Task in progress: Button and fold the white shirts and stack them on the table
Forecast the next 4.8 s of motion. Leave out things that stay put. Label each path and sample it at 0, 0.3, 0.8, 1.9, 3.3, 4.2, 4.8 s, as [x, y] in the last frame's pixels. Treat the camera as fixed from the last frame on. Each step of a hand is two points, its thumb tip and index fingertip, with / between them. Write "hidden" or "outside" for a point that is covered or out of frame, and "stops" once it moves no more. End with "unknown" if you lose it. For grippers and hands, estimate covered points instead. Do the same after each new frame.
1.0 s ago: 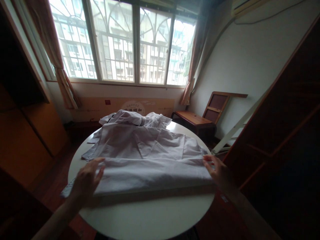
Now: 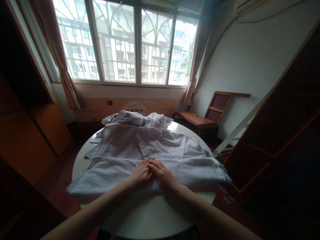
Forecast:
white collared button-up shirt: [149, 160] [150, 161] [150, 162] [146, 164] [142, 163] [145, 163] [145, 160]
left hand: [154, 171]/[156, 162] [146, 172]/[146, 161] [110, 165]/[110, 156] unknown
right hand: [155, 171]/[147, 164] [160, 178]/[159, 164] [193, 167]/[192, 158] [199, 165]/[199, 158] [176, 137]/[175, 135] [201, 149]/[196, 150] [204, 147]/[200, 145]

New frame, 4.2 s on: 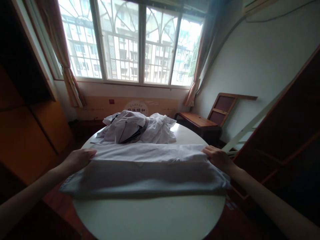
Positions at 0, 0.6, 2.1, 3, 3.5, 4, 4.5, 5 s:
left hand: [92, 158]/[89, 161] [83, 149]/[85, 148] [100, 163]/[104, 152] [91, 147]/[91, 147] [99, 143]/[96, 140] [99, 142]/[96, 139] [106, 138]/[105, 131] [145, 167]/[147, 155]
right hand: [208, 154]/[203, 156] [212, 152]/[207, 151] [212, 168]/[210, 168] [216, 151]/[217, 156] [200, 146]/[204, 148] [198, 150]/[198, 150] [198, 145]/[200, 140] [159, 163]/[156, 155]

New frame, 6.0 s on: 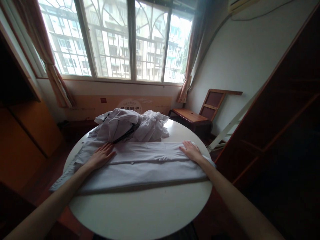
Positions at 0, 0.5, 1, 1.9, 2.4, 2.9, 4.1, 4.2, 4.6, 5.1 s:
white collared button-up shirt: [143, 165] [141, 164] [142, 164] [140, 165] [140, 164] [140, 165] [160, 164] [162, 163] stops
left hand: [114, 152]/[113, 145] [100, 149]/[94, 146] [91, 149]/[78, 152] [96, 145]/[98, 145] [91, 140]/[90, 144] [90, 147]/[88, 152] [129, 136]/[129, 137] unknown
right hand: [180, 147]/[182, 143] [184, 144]/[187, 142] [185, 144]/[187, 141] [185, 144]/[187, 142] [185, 144]/[187, 141] [185, 144]/[187, 142] [146, 153]/[140, 156] [155, 144]/[145, 150] [148, 154]/[151, 148] [152, 152]/[155, 150]

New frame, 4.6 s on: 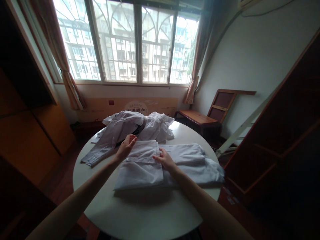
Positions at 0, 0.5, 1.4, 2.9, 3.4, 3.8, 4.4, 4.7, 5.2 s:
left hand: [137, 139]/[137, 139] [144, 171]/[143, 174] [141, 145]/[139, 147] [149, 158]/[151, 159] [151, 163]/[153, 165] [159, 182]/[162, 166] [162, 172]/[168, 166] [166, 177]/[170, 169] [172, 206]/[181, 191]
right hand: [152, 156]/[155, 150] [156, 154]/[159, 152] [149, 161]/[149, 161] [156, 158]/[156, 160] [156, 156]/[157, 159] [157, 157]/[157, 160] [159, 156]/[158, 159] [161, 156]/[161, 159] [151, 161]/[148, 154]

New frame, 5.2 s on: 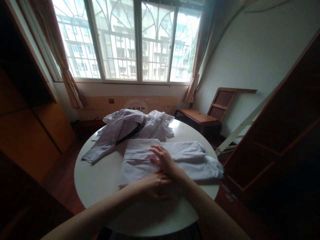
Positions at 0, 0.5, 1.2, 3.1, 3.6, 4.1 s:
white collared button-up shirt: [169, 163] [167, 164] [168, 163] [178, 163] [178, 167] [184, 166]
left hand: [171, 201]/[181, 187] [142, 157]/[138, 148] unknown

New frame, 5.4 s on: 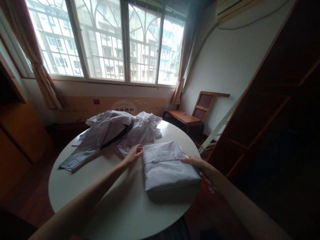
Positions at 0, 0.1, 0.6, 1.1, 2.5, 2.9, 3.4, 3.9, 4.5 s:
white collared button-up shirt: [169, 167] [168, 167] [184, 150] [148, 159] [148, 174] [147, 175] [146, 178] stops
left hand: [143, 152]/[143, 147] [143, 153]/[143, 150] [140, 155]/[140, 153] [128, 149]/[135, 153] [133, 145]/[131, 146] [136, 153]/[131, 147] [133, 146]/[132, 147] [136, 145]/[133, 146] [137, 148]/[134, 146]
right hand: [180, 160]/[181, 163] [180, 160]/[179, 161] [179, 134]/[180, 130] [177, 137]/[173, 135] [166, 146]/[165, 145] [138, 142]/[143, 146] [139, 142]/[140, 145] [141, 141]/[141, 144] [142, 142]/[143, 140]

